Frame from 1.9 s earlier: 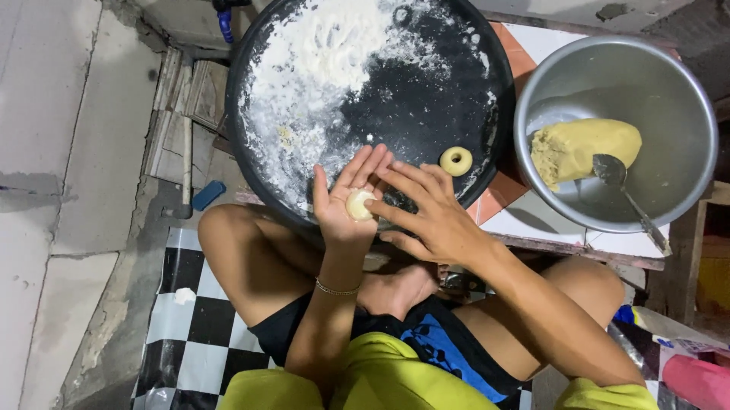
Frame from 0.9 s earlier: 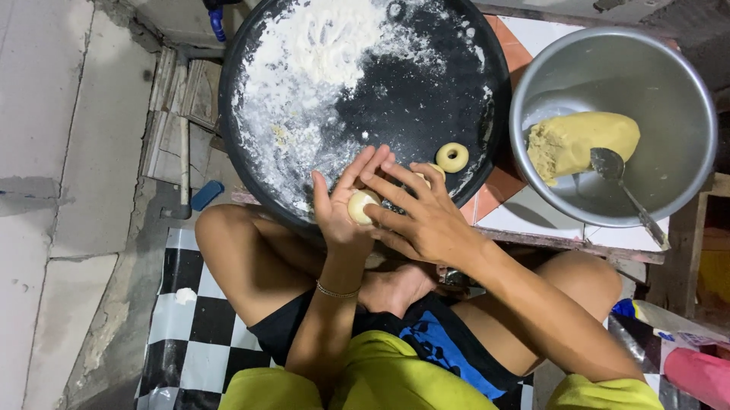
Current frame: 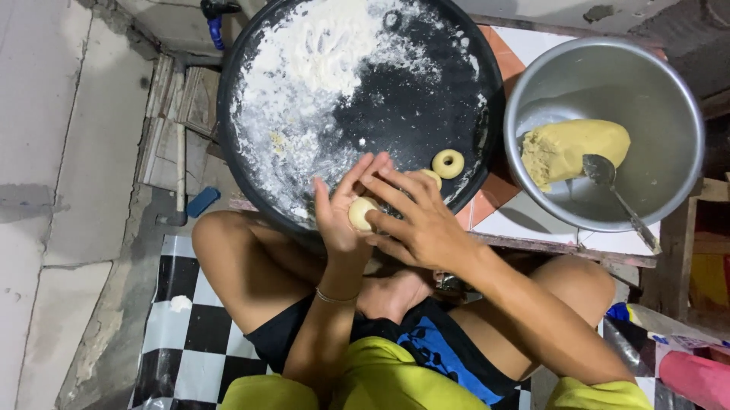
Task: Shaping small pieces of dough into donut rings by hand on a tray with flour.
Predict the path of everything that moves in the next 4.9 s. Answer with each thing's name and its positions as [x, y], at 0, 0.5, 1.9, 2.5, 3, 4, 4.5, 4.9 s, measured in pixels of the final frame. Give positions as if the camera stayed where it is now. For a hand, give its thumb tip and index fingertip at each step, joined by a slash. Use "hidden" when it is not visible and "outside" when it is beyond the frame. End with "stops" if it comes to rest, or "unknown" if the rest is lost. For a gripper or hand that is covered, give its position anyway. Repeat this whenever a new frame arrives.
small pale yellow dough ring: [364, 213] [364, 220] [365, 210] [362, 216] [369, 217] [375, 221] [381, 214] [376, 214]
left hand: [311, 187]/[369, 153] [320, 182]/[382, 164] [313, 192]/[358, 149] [317, 210]/[350, 156] [322, 201]/[365, 156] [322, 184]/[395, 163] [325, 180]/[392, 162] [319, 187]/[389, 157]
right hand: [365, 237]/[367, 216] [369, 249]/[373, 224] [375, 220]/[367, 214] [374, 226]/[363, 217] [376, 231]/[373, 223] [375, 249]/[381, 225] [379, 239]/[383, 216] [376, 238]/[378, 217]

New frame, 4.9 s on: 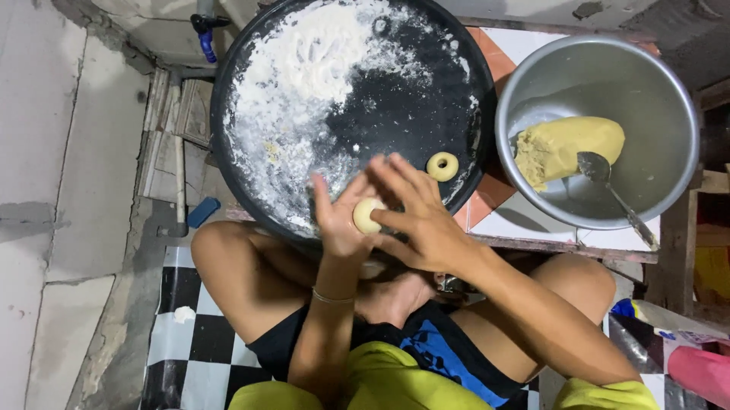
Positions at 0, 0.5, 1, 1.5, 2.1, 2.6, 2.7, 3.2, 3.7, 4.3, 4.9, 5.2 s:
left hand: [311, 191]/[380, 159] [311, 208]/[361, 154] [314, 207]/[365, 157] [318, 200]/[363, 155] [386, 251]/[328, 168] [363, 227]/[354, 157] [323, 206]/[361, 152] [331, 194]/[368, 148] [349, 208]/[364, 153] [316, 188]/[379, 154] [308, 190]/[377, 154] [310, 190]/[377, 154]
right hand: [369, 239]/[371, 218] [366, 242]/[366, 222] [371, 237]/[372, 222] [374, 237]/[369, 227] [367, 250]/[375, 225] [367, 247]/[374, 224] [371, 239]/[372, 227] [378, 227]/[380, 216] [382, 228]/[376, 227] [374, 247]/[380, 230] [369, 249]/[383, 226] [370, 245]/[383, 222]

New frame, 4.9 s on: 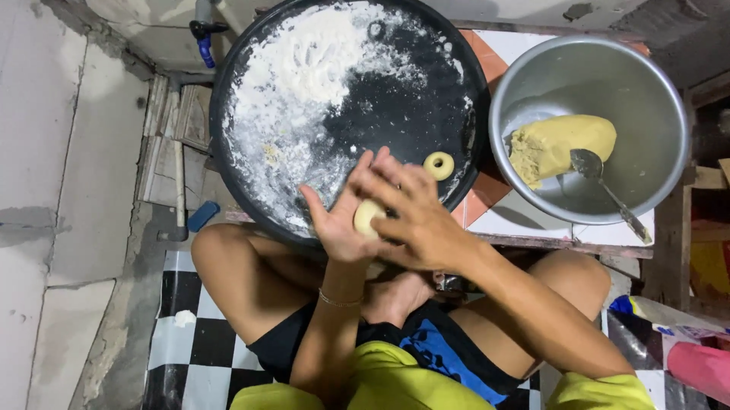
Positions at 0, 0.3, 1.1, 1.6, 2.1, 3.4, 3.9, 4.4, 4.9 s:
left hand: [301, 194]/[369, 157] [304, 193]/[370, 157] [315, 192]/[379, 162] [306, 189]/[374, 154] [315, 185]/[381, 157] [344, 223]/[354, 164] [322, 218]/[358, 166] [333, 216]/[357, 158] [330, 183]/[383, 171]
right hand: [362, 251]/[376, 228] [363, 247]/[376, 224] [367, 248]/[379, 229] [361, 254]/[375, 233] [364, 252]/[377, 231] [366, 239]/[370, 225] [369, 232]/[366, 229] [371, 233]/[369, 229] [367, 242]/[377, 217]

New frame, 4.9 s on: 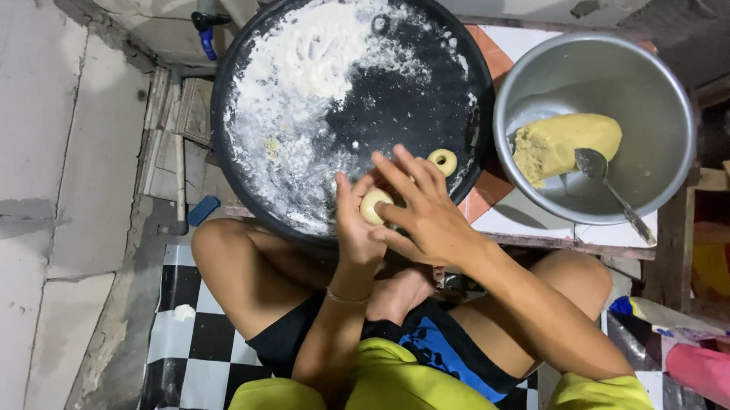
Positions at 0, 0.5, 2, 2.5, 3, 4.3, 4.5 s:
small pale yellow dough ring: [376, 206] [375, 213] [370, 227] [367, 215] [370, 225] [379, 208] [378, 209]
left hand: [333, 176]/[386, 165] [320, 170]/[386, 159] [315, 178]/[381, 153] [313, 186]/[376, 151] [304, 183]/[369, 146] [311, 181]/[377, 148] [325, 182]/[380, 155]
right hand: [370, 236]/[380, 211] [369, 243]/[381, 219] [367, 252]/[374, 227] [366, 247]/[374, 229] [366, 250]/[373, 227] [370, 236]/[382, 214] [370, 237]/[381, 216]

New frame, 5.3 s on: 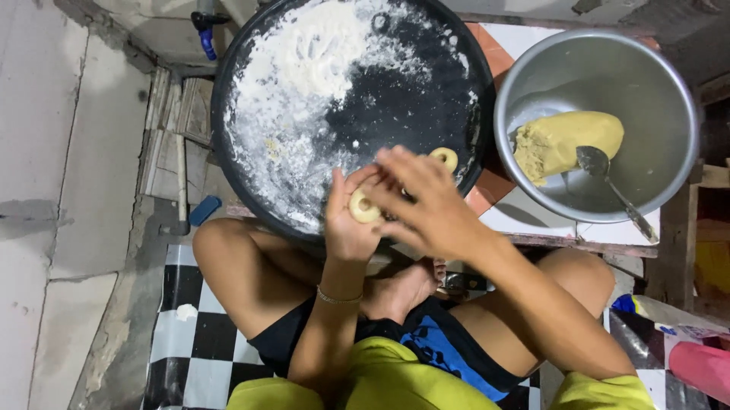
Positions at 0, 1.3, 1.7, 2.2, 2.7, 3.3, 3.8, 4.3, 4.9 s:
small pale yellow dough ring: [365, 205] [354, 204] [323, 202] [330, 206] [342, 209] [339, 209] [350, 210] [345, 209] [359, 211]
left hand: [333, 170]/[371, 164] [319, 178]/[363, 168] [282, 176]/[320, 157] [298, 179]/[337, 167] [310, 183]/[349, 172] [307, 180]/[342, 168] [318, 180]/[352, 170] [314, 179]/[349, 168] [322, 180]/[363, 171]
right hand: [378, 227]/[366, 194] [359, 251]/[339, 212] [365, 145]/[363, 110] [330, 102]/[335, 81] [330, 102]/[332, 74] [347, 150]/[340, 118] [358, 245]/[346, 202] [365, 239]/[351, 200] [359, 241]/[344, 199]

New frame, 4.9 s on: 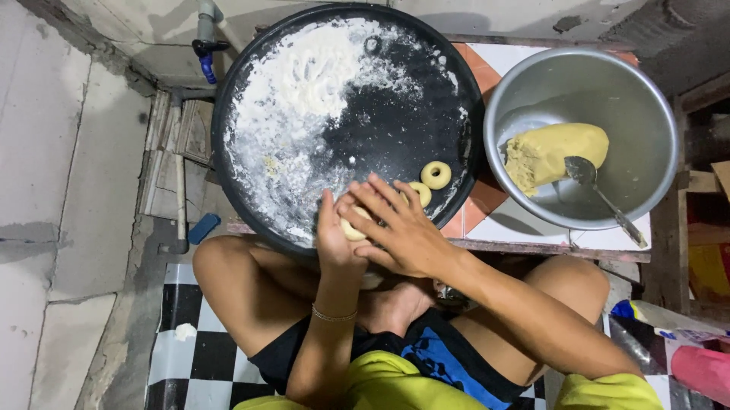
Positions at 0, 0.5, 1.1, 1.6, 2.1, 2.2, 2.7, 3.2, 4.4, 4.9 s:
small pale yellow dough ring: [356, 223] [362, 221] [344, 219] [357, 223] [362, 226] [366, 220] [360, 223] [351, 221] [390, 202] [388, 204]
left hand: [319, 194]/[359, 184] [324, 189]/[366, 182] [308, 197]/[346, 180] [316, 194]/[361, 183] [325, 196]/[368, 186] [326, 195]/[372, 184] [324, 196]/[363, 187] [309, 203]/[343, 178] [376, 199]/[384, 200] [363, 191]/[384, 196]
right hand: [356, 253]/[341, 212] [358, 259]/[340, 223] [362, 258]/[342, 225] [358, 262]/[340, 232] [363, 249]/[348, 213] [358, 257]/[342, 223] [359, 256]/[343, 217] [363, 237]/[358, 203] [388, 209]/[383, 180] [390, 207]/[383, 183]

